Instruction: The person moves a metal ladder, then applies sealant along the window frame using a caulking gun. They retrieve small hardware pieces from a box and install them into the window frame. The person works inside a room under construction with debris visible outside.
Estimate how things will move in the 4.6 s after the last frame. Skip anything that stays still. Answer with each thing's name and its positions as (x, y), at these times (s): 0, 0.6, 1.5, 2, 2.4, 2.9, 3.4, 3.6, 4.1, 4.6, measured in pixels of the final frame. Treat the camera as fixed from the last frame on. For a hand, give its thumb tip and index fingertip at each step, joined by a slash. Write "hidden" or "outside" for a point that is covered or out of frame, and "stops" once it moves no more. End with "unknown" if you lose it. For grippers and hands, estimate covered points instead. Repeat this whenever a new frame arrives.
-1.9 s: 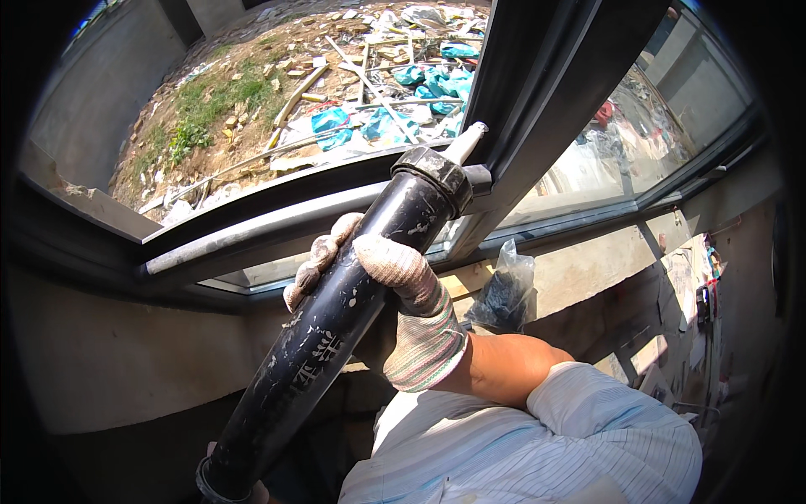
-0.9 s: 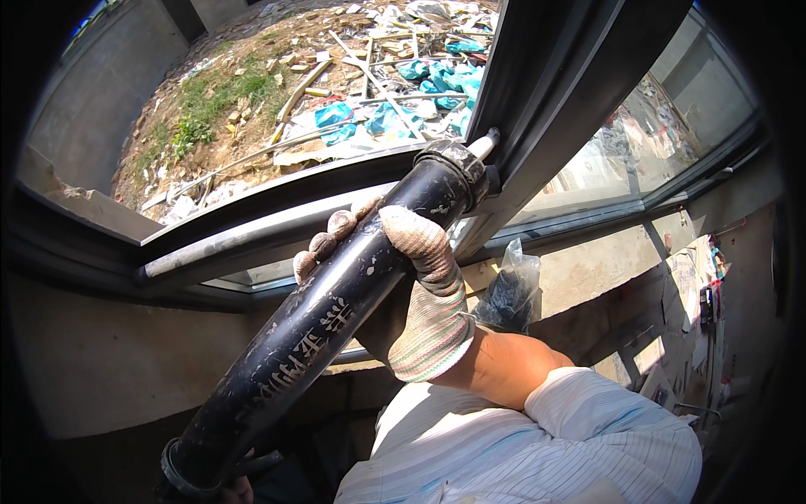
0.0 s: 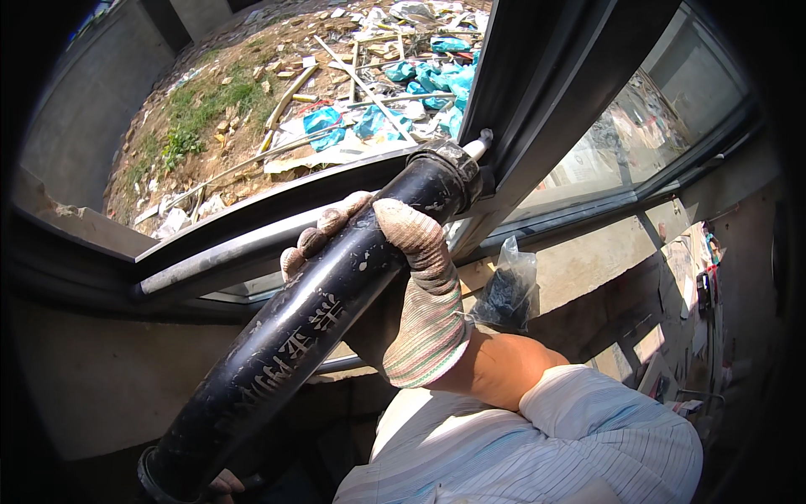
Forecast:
black caulking gun: (309, 315) (274, 309) (259, 300) (271, 305) (282, 313) (295, 302) (289, 310) (286, 302) (275, 317) (398, 361)
left hand: outside/(214, 475) outside/(175, 480) (132, 489)/(140, 464) (147, 491)/(159, 469) (168, 496)/(184, 476) (165, 489)/(173, 448) (176, 476)/(185, 450) (187, 468)/(195, 454) (217, 454)/(230, 441) (284, 420)/(314, 427)
right hand: (405, 206)/(357, 205) (454, 179)/(360, 179) (419, 187)/(348, 186) (392, 199)/(340, 198) (370, 214)/(332, 208) (398, 200)/(336, 208) (374, 218)/(322, 222) (380, 204)/(321, 210) (298, 285)/(276, 269) (490, 363)/(462, 303)

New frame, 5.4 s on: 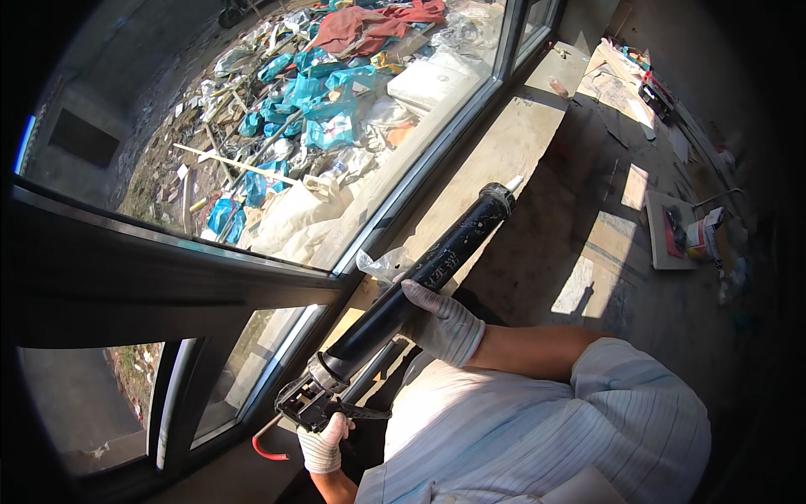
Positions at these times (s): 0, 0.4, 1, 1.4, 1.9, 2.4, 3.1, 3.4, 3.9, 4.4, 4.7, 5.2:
black caulking gun: (384, 320) (486, 202) (523, 159) (511, 163) (505, 166) stops
small clear bag full of black parts: (382, 267) (382, 267) (382, 267) (382, 267) (382, 267) (382, 267) (401, 298) (391, 284) (395, 273) (395, 273) (395, 273) hidden
left hand: (340, 413)/(337, 406) (454, 290)/(436, 280) (436, 315)/(430, 318) (430, 345)/(425, 350) (436, 354)/(433, 362) (446, 369)/(449, 374) (426, 344)/(430, 344) (417, 320)/(421, 321) (423, 351)/(426, 352) (430, 348)/(433, 348) (453, 294)/(456, 299) (554, 243)/(550, 253)
right hand: (408, 287)/(396, 281) (474, 196)/(457, 206) (504, 156)/(511, 164) (491, 162)/(504, 173) (495, 156)/(515, 168) (464, 141)/(466, 142) (404, 285)/(402, 273) (411, 299)/(399, 285) (451, 256)/(445, 254) (461, 250)/(461, 250) (537, 229)/(537, 242) (594, 324)/(589, 330)

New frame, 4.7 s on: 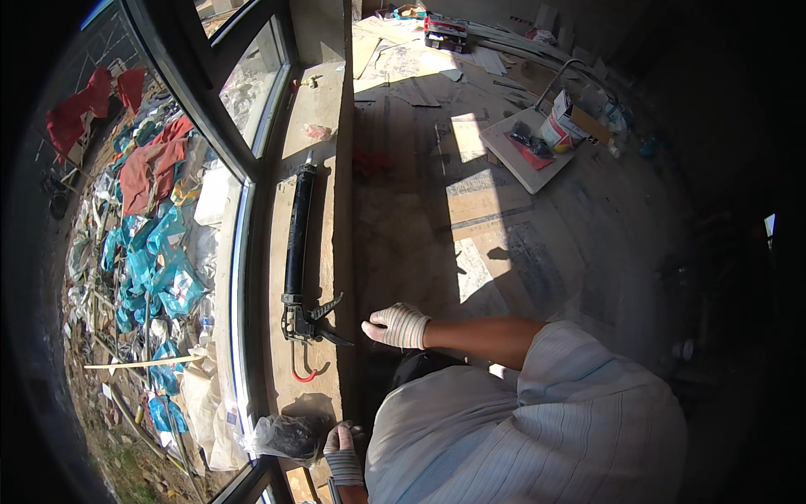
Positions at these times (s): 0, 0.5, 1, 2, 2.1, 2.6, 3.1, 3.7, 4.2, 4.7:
left hand: (341, 426)/(349, 424) (378, 357)/(385, 359) (588, 87)/(566, 93) (660, 78)/(656, 75) (666, 86)/(662, 82) (682, 93)/(678, 88) (572, 155)/(569, 161) (588, 118)/(588, 124) (603, 136)/(603, 142) (595, 142)/(596, 148)
right hand: (365, 327)/(379, 330) (500, 321)/(501, 325) (546, 247)/(541, 247) (593, 269)/(587, 274) (582, 287)/(576, 289) (637, 243)/(635, 245) (630, 231)/(628, 233) (626, 145)/(624, 147) (606, 102)/(604, 106) (601, 106)/(600, 109)

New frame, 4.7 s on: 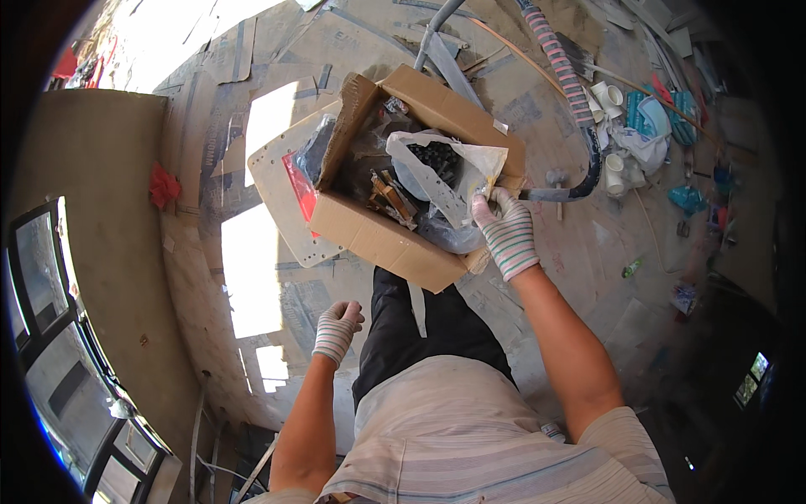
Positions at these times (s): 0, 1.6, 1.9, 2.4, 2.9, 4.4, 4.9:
left hand: (355, 302)/(360, 309) (443, 266)/(443, 255) (434, 272)/(432, 266) (436, 281)/(436, 274) (443, 287)/(445, 281) (437, 278)/(438, 273) (436, 277)/(437, 271)
right hand: (475, 198)/(473, 199) (460, 260)/(462, 256) (475, 245)/(481, 248) (474, 246)/(479, 251) (454, 252)/(464, 244) (450, 241)/(459, 230) (455, 244)/(461, 229)

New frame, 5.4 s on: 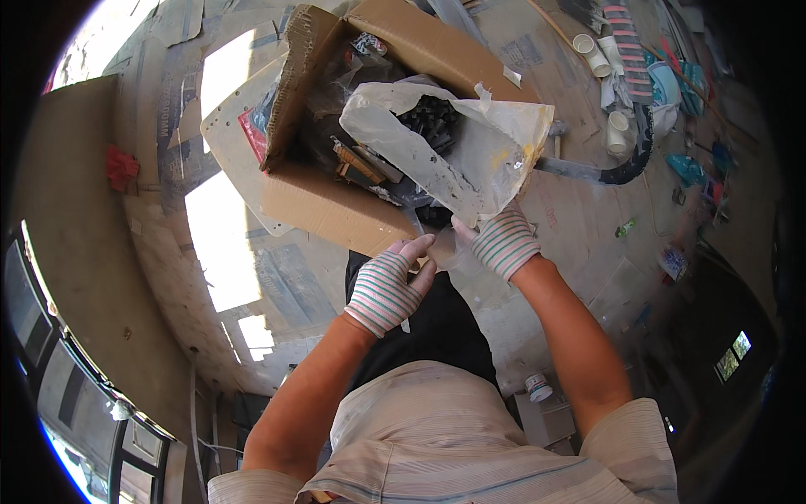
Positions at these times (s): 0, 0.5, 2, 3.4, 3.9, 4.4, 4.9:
large stained translucent bag of hardware: (443, 142) (445, 143) (404, 144) (372, 153) (373, 151) (382, 155) (390, 154)
clear bluish bag of black clips: (433, 220) (439, 215) (439, 215) (481, 169) (484, 172) (488, 172) (495, 170)
left hand: (431, 266)/(431, 239) (357, 143)/(326, 108) (341, 202)/(344, 191) (260, 168)/(278, 150) (271, 162)/(288, 141) (277, 175)/(291, 150) (282, 196)/(315, 182)
right hand: (458, 223)/(471, 202) (538, 163)/(567, 124) (388, 225)/(379, 174) (440, 212)/(442, 198) (430, 226)/(435, 193) (446, 216)/(450, 191) (472, 208)/(473, 186)

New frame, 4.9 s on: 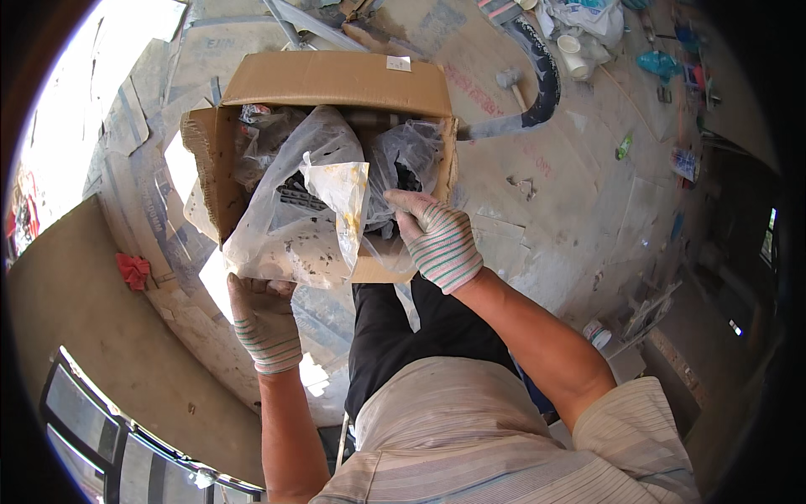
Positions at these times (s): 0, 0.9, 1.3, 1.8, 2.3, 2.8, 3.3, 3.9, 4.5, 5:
large stained translucent bag of hardware: (302, 202) (328, 193) (328, 193) (328, 193) (328, 193) (328, 193) (328, 193) (328, 193) (358, 187) (380, 177)
clear bluish bag of black clips: (403, 170) (423, 154) (423, 154) (423, 154) (420, 187) (417, 190) (417, 186) (415, 170) hidden hidden
left hand: (229, 276)/(254, 251) (313, 274)/(329, 274) (327, 273)/(343, 270) (350, 270)/(362, 269) (380, 259)/(386, 259) (383, 254)/(390, 256) (379, 252)/(385, 255) (390, 243)/(397, 248) (339, 255)/(351, 255) (328, 261)/(341, 257)
right hand: (400, 214)/(392, 193) (389, 196)/(400, 190) (410, 192)/(413, 188) (388, 200)/(400, 193) (418, 192)/(419, 183) (429, 187)/(423, 181) (424, 185)/(419, 186) (402, 213)/(405, 206) (424, 188)/(426, 175) (415, 150)/(418, 137)

